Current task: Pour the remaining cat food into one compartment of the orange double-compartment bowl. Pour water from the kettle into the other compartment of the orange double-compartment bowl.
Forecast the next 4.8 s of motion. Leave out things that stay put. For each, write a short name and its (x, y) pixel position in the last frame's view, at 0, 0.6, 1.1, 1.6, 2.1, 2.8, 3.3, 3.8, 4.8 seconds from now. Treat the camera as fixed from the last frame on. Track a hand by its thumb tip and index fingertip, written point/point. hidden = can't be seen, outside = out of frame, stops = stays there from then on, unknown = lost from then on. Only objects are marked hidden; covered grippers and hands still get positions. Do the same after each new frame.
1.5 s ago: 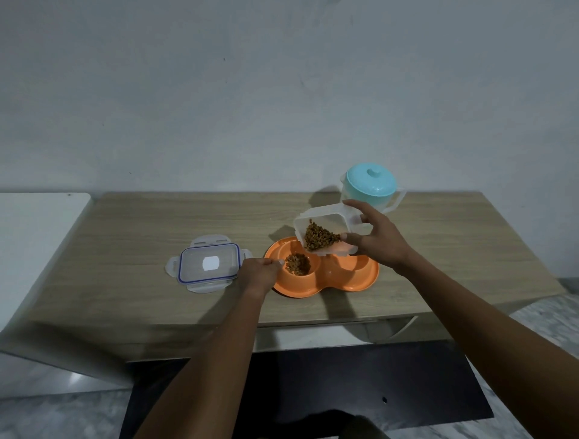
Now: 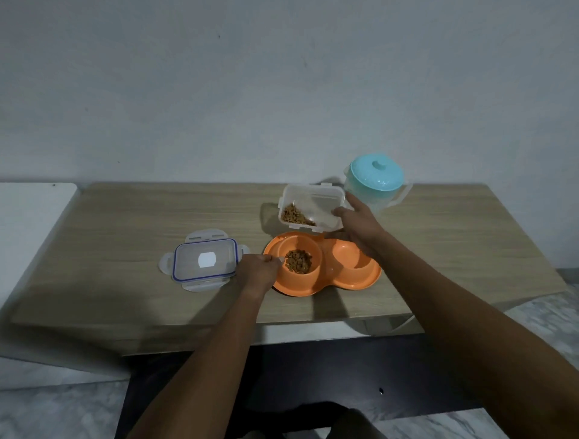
clear plastic food container: (312, 207) (290, 205) stops
pitcher with turquoise lid: (374, 185) (374, 185) (374, 185) (377, 188) (413, 202) (424, 227) (421, 229) (421, 228) (421, 224)
left hand: (283, 255)/(277, 259) (283, 254)/(271, 251) (332, 268)/(288, 233) (336, 268)/(292, 235) (336, 268)/(291, 232) (333, 268)/(290, 233) stops
right hand: (333, 213)/(334, 191) (315, 204)/(315, 204) (398, 167)/(400, 172) (393, 168)/(393, 186) (433, 176)/(431, 200) (433, 204)/(459, 227) (426, 205)/(458, 223) (431, 203)/(450, 224) (432, 198)/(455, 218)

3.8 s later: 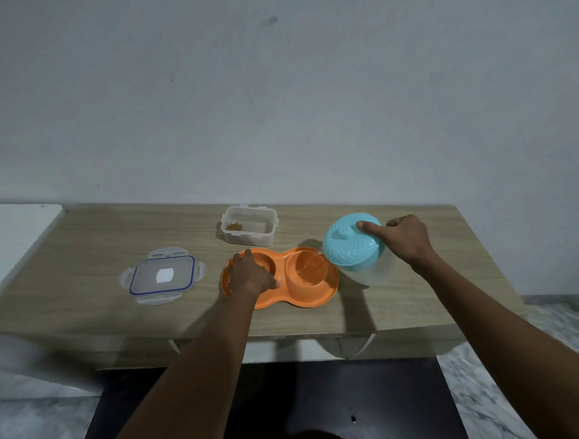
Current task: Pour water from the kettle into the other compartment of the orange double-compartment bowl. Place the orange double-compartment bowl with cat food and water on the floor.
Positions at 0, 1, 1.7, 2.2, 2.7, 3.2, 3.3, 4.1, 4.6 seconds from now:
pitcher with turquoise lid: (356, 248) (356, 244) (356, 243) (355, 242) (346, 228) (326, 212) stops
left hand: (279, 286)/(244, 249) (279, 286)/(244, 250) (279, 285)/(243, 249) (279, 285)/(243, 249) (280, 285)/(244, 250) (278, 285)/(243, 248) (278, 285)/(243, 248) (254, 264)/(230, 255) (232, 269)/(229, 264)
right hand: (359, 224)/(383, 244) (360, 219)/(385, 239) (360, 219)/(384, 236) (364, 220)/(386, 241) (358, 205)/(377, 227) (339, 188)/(350, 210) (339, 187)/(350, 208) (328, 269)/(327, 280) (325, 270)/(328, 271)

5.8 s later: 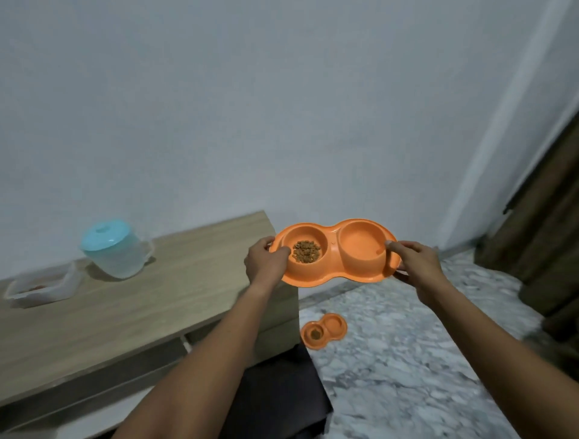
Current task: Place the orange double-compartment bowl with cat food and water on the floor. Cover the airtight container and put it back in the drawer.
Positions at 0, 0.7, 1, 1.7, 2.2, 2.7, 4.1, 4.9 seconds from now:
orange double pet bowl: (335, 253) (410, 221) (410, 235) (378, 303) (372, 310) (382, 300) (382, 300) hidden
left hand: (287, 246)/(277, 236) (381, 220)/(365, 212) (388, 239)/(373, 233) (365, 310)/(353, 308) (359, 315)/(353, 314) (372, 289)/(365, 288) (255, 263)/(251, 251) outside
right hand: (386, 242)/(388, 245) (448, 225)/(449, 224) (440, 239)/(440, 238) (395, 301)/(393, 299) (389, 306)/(387, 306) (390, 286)/(390, 283) (296, 239)/(293, 233) (43, 330)/(45, 324)

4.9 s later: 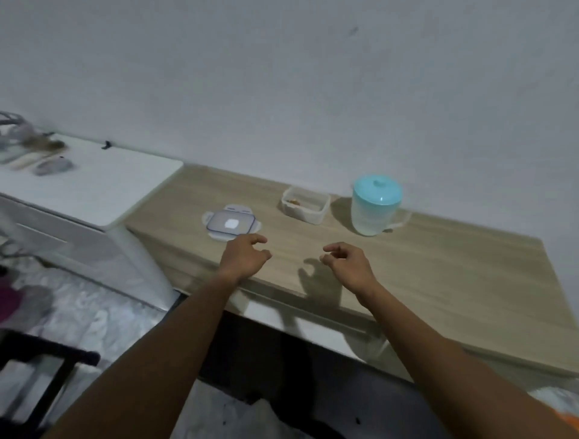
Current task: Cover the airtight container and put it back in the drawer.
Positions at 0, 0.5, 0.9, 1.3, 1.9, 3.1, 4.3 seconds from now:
clear lid with blue seal: (231, 224) (238, 230) (253, 233) (296, 201) (316, 212) (308, 220) (307, 220)
left hand: (272, 253)/(268, 241) (207, 218)/(200, 212) (214, 209)/(215, 211) (249, 176)/(254, 176) (283, 190)/(284, 183) (280, 200)/(277, 206) (284, 220)/(291, 187)
right hand: (322, 258)/(321, 252) (251, 228)/(260, 232) (260, 232)/(253, 233) (305, 189)/(302, 189) (323, 203)/(329, 200) (316, 209)/(314, 212) (288, 217)/(312, 193)

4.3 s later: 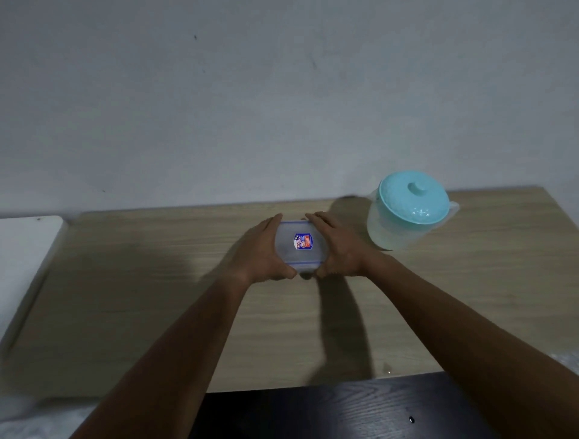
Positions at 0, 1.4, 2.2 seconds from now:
clear plastic food container: (302, 250) (361, 355) outside
clear lid with blue seal: (302, 243) (357, 332) outside
left hand: (295, 275)/(278, 216) (355, 388)/(321, 343) outside
right hand: (309, 278)/(311, 214) (368, 374)/(377, 317) outside

